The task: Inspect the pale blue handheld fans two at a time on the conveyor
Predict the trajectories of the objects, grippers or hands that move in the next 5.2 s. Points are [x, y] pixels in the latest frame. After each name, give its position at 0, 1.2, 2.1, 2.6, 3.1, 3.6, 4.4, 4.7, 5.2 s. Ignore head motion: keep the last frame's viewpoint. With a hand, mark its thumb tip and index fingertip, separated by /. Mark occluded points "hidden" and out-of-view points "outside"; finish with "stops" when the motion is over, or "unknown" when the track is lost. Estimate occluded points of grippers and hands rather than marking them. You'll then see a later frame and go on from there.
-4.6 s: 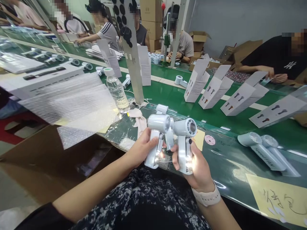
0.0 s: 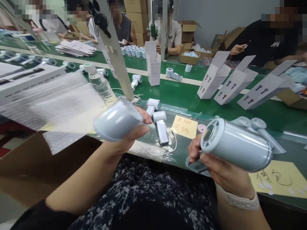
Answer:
pale blue handheld fan: [228, 148] [292, 135] [297, 146] [297, 146] hidden hidden hidden hidden hidden
pale blue handheld fan: [152, 107] [148, 108] [141, 130] [128, 121] [87, 121] [91, 123] [78, 126] [76, 130] [80, 136]
pale blue handheld fan: [162, 128] [162, 128] [149, 130] [131, 117] hidden hidden hidden hidden hidden
white charging cable: [166, 153] [166, 153] [163, 154] [162, 155] [125, 173] [129, 178] [130, 177] [130, 178] [154, 157]
left hand: [147, 132]/[144, 121] [159, 120]/[156, 113] [153, 123]/[155, 128] [131, 117]/[144, 118] [92, 114]/[130, 121] [93, 118]/[132, 123] [86, 121]/[129, 126] [84, 125]/[129, 128] [90, 128]/[137, 136]
right hand: [194, 157]/[194, 141] [275, 125]/[275, 122] [154, 146]/[159, 129] [170, 135]/[169, 136] [136, 154]/[145, 162] [138, 154]/[142, 165] [149, 147]/[148, 164] [147, 150]/[147, 164] [163, 136]/[166, 128]

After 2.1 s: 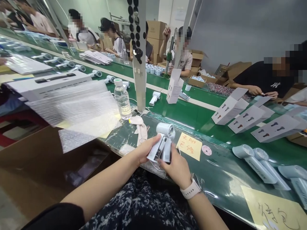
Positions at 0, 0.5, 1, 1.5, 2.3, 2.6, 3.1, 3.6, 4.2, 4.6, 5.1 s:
pale blue handheld fan: [158, 143] [153, 135] [144, 133] [145, 136] [143, 137] [143, 140] [148, 145] [161, 157] stops
pale blue handheld fan: [167, 144] [167, 136] [157, 128] [158, 130] [157, 132] [157, 134] [162, 139] [176, 143] [179, 143] stops
white charging cable: [170, 170] [169, 171] [145, 182] [147, 188] [147, 187] [148, 189] [171, 171] [163, 174] hidden hidden hidden
left hand: [164, 137]/[165, 142] [151, 130]/[159, 132] [128, 125]/[152, 133] [128, 127]/[153, 136] [124, 130]/[151, 138] [123, 133]/[151, 140] [127, 136]/[157, 148] [159, 150]/[178, 164] [160, 149]/[173, 170] [161, 152]/[178, 170] [161, 153]/[177, 168]
right hand: [161, 160]/[168, 143] [177, 151]/[176, 152] [153, 166]/[156, 175] [154, 165]/[153, 177] [163, 161]/[158, 177] [162, 163]/[158, 177] [177, 152]/[179, 145] [163, 158]/[177, 162] [163, 161]/[177, 163] [164, 163]/[179, 166] [163, 163]/[176, 166]

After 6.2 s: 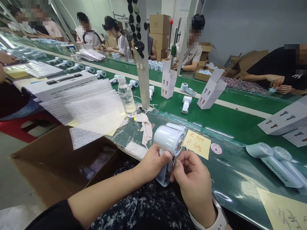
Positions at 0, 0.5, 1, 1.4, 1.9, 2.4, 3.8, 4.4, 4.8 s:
pale blue handheld fan: [166, 153] [167, 154] [164, 154] [167, 158] [166, 157] [167, 157] [165, 159] [158, 156] [156, 150]
pale blue handheld fan: [179, 135] [182, 137] [180, 149] [184, 142] [184, 142] [184, 141] [180, 143] [175, 160] [172, 151]
white charging cable: hidden hidden [179, 173] hidden hidden hidden hidden hidden [187, 165]
left hand: [171, 154]/[181, 157] [169, 151]/[176, 160] [152, 133]/[171, 156] [164, 144]/[174, 177] [165, 144]/[172, 174] [167, 145]/[174, 172] [178, 162]/[177, 166] [148, 137]/[166, 158] [145, 132]/[163, 152]
right hand: [174, 160]/[175, 166] [171, 155]/[174, 165] [183, 154]/[182, 163] [175, 154]/[178, 165] [173, 154]/[177, 165] [172, 153]/[176, 164] [168, 154]/[173, 165] [184, 158]/[188, 166] [188, 160]/[190, 162]

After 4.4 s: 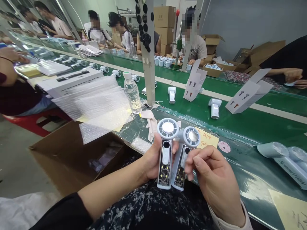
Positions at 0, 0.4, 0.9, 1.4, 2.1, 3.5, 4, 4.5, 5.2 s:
pale blue handheld fan: [166, 152] [163, 145] [168, 141] [166, 127] [168, 133] [124, 143] [165, 151] [170, 154] [173, 144]
pale blue handheld fan: [185, 157] [181, 148] [181, 138] [206, 145] [199, 150] [182, 137] stops
pale blue handheld fan: [215, 107] [215, 107] [215, 107] [215, 107] [215, 107] [204, 121] [197, 131] stops
white charging cable: hidden [191, 162] [169, 163] stops
clear bubble wrap bag: [98, 128] [98, 128] [98, 128] [98, 128] [98, 128] [98, 128] [98, 128] [85, 131] [88, 130]
left hand: [156, 133]/[174, 155] [153, 128]/[170, 148] [164, 131]/[175, 143] [166, 129]/[174, 128] [175, 145]/[176, 132] [126, 146]/[132, 141] [153, 150]/[161, 145] [120, 127]/[122, 123] [135, 125]/[133, 126]
right hand: [193, 155]/[198, 163] [197, 158]/[198, 160] [226, 135]/[227, 128] [202, 150]/[197, 141] [195, 153]/[188, 149] [212, 137]/[209, 135] unknown

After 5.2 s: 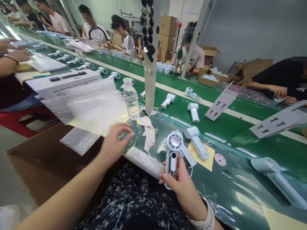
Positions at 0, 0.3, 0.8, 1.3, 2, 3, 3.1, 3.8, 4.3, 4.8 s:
pale blue handheld fan: [173, 157] [168, 154] [169, 163] [170, 164] [173, 166] [164, 159] [166, 159] [169, 166] [170, 166] [175, 163]
clear bubble wrap bag: [82, 139] [79, 150] [73, 170] hidden hidden hidden hidden hidden hidden hidden
clear bubble wrap bag: hidden hidden [98, 113] [98, 113] [102, 118] [131, 145] [129, 146] [155, 132] [159, 128] [163, 133]
left hand: [133, 134]/[132, 135] [170, 165]/[166, 168] [142, 141]/[143, 142] [90, 122]/[98, 119] [105, 127]/[109, 127] [157, 150]/[156, 148] [154, 144]/[152, 145] [161, 157]/[171, 152] [163, 162]/[171, 159] [155, 145]/[163, 144]
right hand: [163, 171]/[168, 154] [155, 173]/[172, 149] [158, 175]/[171, 155] [163, 171]/[171, 159] [168, 172]/[173, 160] [168, 170]/[168, 160] [168, 163]/[168, 156] [171, 158]/[166, 169] [175, 161]/[168, 169] [180, 164]/[172, 168]

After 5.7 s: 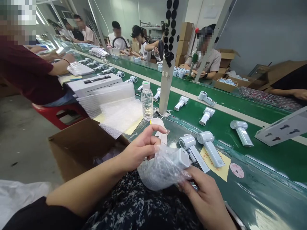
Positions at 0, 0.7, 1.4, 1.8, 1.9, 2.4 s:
pale blue handheld fan: [166, 167] [113, 150] hidden hidden hidden hidden
clear bubble wrap bag: [161, 169] [112, 150] hidden hidden hidden hidden
clear bubble wrap bag: [121, 116] [121, 116] [122, 113] [125, 112] [126, 112] [107, 105]
left hand: [163, 147]/[165, 134] [101, 140]/[105, 136] [110, 116]/[107, 117] [117, 113]/[111, 114] [118, 113]/[112, 112] [93, 110]/[89, 109]
right hand: [178, 178]/[173, 181] [169, 169]/[165, 165] [179, 162]/[177, 164] stops

